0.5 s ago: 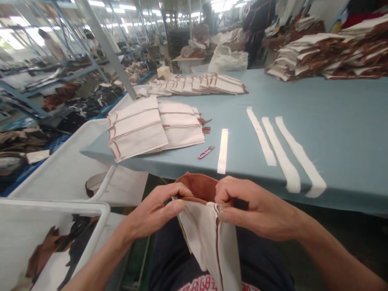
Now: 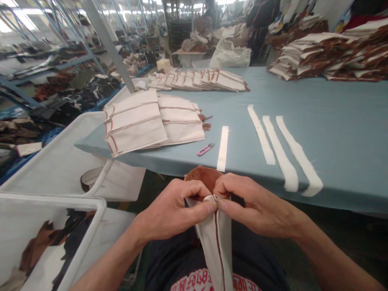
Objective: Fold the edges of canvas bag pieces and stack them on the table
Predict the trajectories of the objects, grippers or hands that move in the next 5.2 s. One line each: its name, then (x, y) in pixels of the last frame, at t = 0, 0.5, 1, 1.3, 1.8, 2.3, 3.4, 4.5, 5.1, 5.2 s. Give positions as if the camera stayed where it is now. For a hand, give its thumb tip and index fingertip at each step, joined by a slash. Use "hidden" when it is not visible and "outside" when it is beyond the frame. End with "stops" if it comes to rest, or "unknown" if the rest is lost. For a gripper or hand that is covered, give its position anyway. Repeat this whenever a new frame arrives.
cream canvas bag piece with brown lining: (212, 226) (212, 226) (214, 228) (216, 230) (214, 230) (214, 228) (214, 231) (219, 240) (224, 238) (224, 239)
left hand: (216, 205)/(209, 215) (214, 204)/(208, 211) (214, 200)/(209, 211) (208, 196)/(207, 202) (208, 202)/(206, 213) (212, 198)/(209, 212) (203, 208)/(203, 218) (201, 203)/(202, 215) (207, 204)/(209, 216) (206, 204)/(210, 212)
right hand: (215, 201)/(227, 209) (215, 199)/(223, 208) (222, 207)/(225, 208) (217, 199)/(221, 206) (214, 199)/(220, 206) (215, 200)/(217, 201) (212, 196)/(216, 204) (215, 201)/(220, 209) (220, 201)/(219, 206) (219, 199)/(217, 206)

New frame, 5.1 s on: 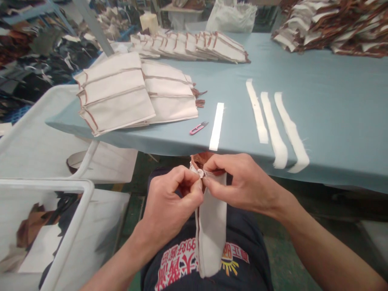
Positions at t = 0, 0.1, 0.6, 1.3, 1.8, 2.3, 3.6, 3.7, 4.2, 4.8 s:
cream canvas bag piece with brown lining: (211, 213) (211, 214) (209, 215) (203, 215) (204, 215) (196, 209) (194, 214) (192, 214) (187, 212) (182, 216)
left hand: (195, 182)/(197, 193) (194, 182)/(198, 190) (197, 179)/(197, 189) (197, 181)/(194, 194) (196, 182)/(202, 181) (196, 179)/(198, 195) (186, 173)/(182, 184) (186, 169)/(180, 180) (187, 171)/(182, 182) (174, 181)/(180, 188)
right hand: (209, 178)/(208, 184) (208, 176)/(206, 183) (207, 176)/(207, 182) (204, 180)/(207, 188) (210, 180)/(210, 190) (207, 182)/(214, 187) (191, 181)/(202, 185) (188, 180)/(200, 182) (192, 178)/(202, 186) (187, 182)/(196, 191)

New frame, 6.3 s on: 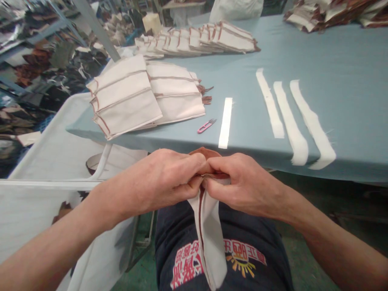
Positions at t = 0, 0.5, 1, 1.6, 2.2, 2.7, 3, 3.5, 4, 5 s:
cream canvas bag piece with brown lining: (206, 212) (204, 209) (202, 215) (201, 215) (195, 217) (208, 216) (208, 215) (216, 220) (206, 208) (188, 196)
left hand: (194, 175)/(200, 182) (193, 192)/(202, 191) (194, 196)/(197, 198) (201, 195)/(184, 206) (197, 188)/(186, 204) (223, 186)/(189, 199) (222, 198)/(198, 209) (225, 191)/(184, 209) (186, 208)/(161, 226) (179, 163)/(180, 186)
right hand: (209, 182)/(216, 188) (202, 184)/(222, 193) (197, 185)/(221, 200) (214, 190)/(210, 206) (207, 190)/(214, 207) (218, 187)/(228, 206) (221, 192)/(227, 212) (225, 191)/(230, 196) (241, 156)/(238, 178) (183, 179)/(203, 192)

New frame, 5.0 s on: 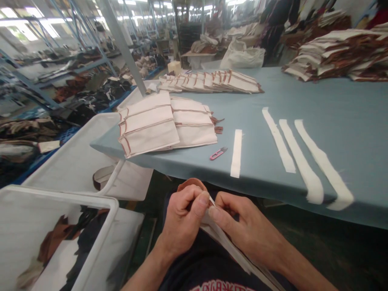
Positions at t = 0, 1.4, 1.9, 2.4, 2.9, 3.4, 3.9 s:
cream canvas bag piece with brown lining: (213, 228) (221, 221) (217, 213) (215, 207) (231, 215) (231, 203) (233, 198)
left hand: (207, 193)/(204, 216) (281, 257)/(257, 285) unknown

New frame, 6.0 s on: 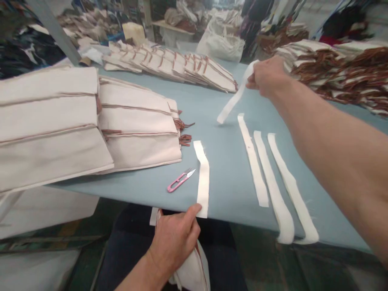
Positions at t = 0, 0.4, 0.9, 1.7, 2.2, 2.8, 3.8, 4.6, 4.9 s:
cream canvas bag piece with brown lining: (189, 265) (181, 287) outside outside outside outside outside outside outside
white fabric strip: hidden (238, 101) (221, 268) outside outside outside outside outside outside
left hand: (190, 218)/(199, 209) (188, 226)/(195, 211) unknown

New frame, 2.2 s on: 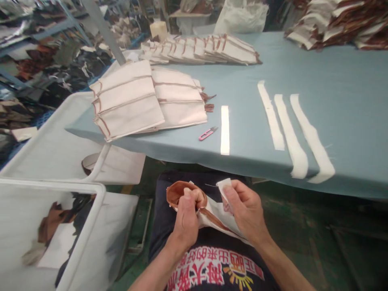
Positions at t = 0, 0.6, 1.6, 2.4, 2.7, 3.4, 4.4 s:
cream canvas bag piece with brown lining: (207, 213) (211, 208) (201, 206) (208, 209) (212, 211) (214, 220) (216, 233)
white fabric strip: (226, 194) (230, 196) (212, 204) (214, 208) (218, 212) (217, 223) (214, 228)
left hand: (188, 190)/(199, 212) (207, 200)/(201, 213) (206, 186)/(201, 204) (207, 191)/(206, 207) (208, 203)/(209, 208) (211, 202)/(209, 207) (205, 205)/(198, 214)
right hand: (224, 183)/(225, 198) (228, 192)/(228, 200) (209, 196)/(215, 205) (209, 199)/(218, 207) (210, 201)/(218, 209) (204, 200)/(218, 211) (203, 204)/(210, 212)

